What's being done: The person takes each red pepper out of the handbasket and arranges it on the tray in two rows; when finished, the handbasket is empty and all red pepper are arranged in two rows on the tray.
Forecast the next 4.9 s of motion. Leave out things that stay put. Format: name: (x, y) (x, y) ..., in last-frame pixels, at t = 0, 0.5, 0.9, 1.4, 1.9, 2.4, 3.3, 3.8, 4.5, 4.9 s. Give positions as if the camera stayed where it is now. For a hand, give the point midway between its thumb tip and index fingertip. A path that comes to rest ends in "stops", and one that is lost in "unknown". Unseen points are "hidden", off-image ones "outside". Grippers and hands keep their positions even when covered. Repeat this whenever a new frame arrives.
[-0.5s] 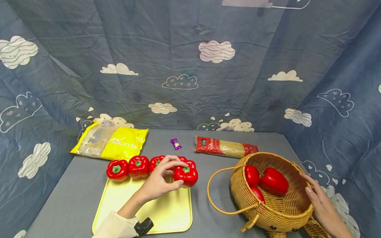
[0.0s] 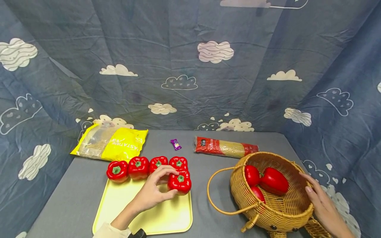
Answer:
left hand: (185, 182) (183, 186) (183, 187) (183, 188) (184, 188) (185, 188) (187, 186) (186, 184) (192, 166) (210, 162)

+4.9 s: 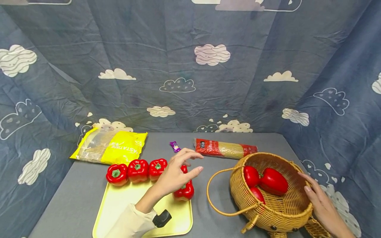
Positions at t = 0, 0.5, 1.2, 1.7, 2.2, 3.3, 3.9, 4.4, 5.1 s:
red bell pepper: (257, 195) (257, 195) (257, 195) (257, 195) (257, 195) (265, 201) (271, 202) (276, 196) (278, 187)
left hand: (209, 163) (239, 168) (269, 180) (274, 196) (275, 200) (271, 203) (275, 203) (283, 196) (287, 188)

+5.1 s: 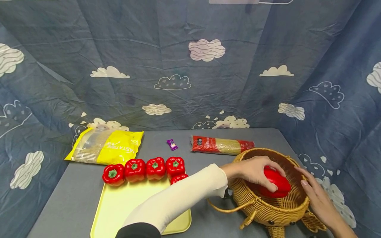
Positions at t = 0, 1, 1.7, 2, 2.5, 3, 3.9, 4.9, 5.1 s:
red bell pepper: (275, 182) (267, 174) (253, 167) (245, 167) (234, 168) (221, 166) (190, 166) (157, 177) (152, 181)
left hand: (284, 183) (277, 174) (263, 165) (255, 166) (244, 166) (235, 165) (201, 163) (174, 173) (170, 177)

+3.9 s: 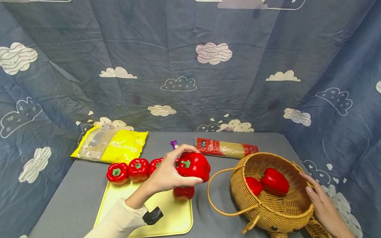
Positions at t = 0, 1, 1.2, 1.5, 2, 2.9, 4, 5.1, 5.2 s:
red bell pepper: (194, 167) (160, 177) (154, 181) (152, 185) (154, 188) (158, 190) (160, 189) stops
left hand: (205, 165) (177, 174) (173, 177) (169, 181) (169, 186) (172, 188) (172, 186) (174, 180) (175, 179)

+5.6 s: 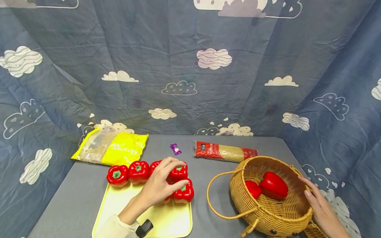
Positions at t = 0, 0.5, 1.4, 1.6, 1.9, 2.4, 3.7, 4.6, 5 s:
red bell pepper: (252, 190) (252, 190) (252, 190) (252, 190) (252, 190) (257, 193) (271, 191) (272, 180) (265, 178)
left hand: (193, 173) (235, 173) (275, 190) (276, 192) (272, 195) (266, 194) (282, 199) (285, 181) (280, 179)

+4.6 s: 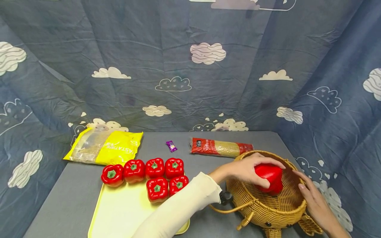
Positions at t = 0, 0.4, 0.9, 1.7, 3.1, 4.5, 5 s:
red bell pepper: (267, 175) (261, 173) (251, 174) (213, 169) (144, 173) (125, 191) (126, 192)
left hand: (280, 175) (275, 173) (266, 174) (227, 169) (157, 172) (138, 187) (143, 187)

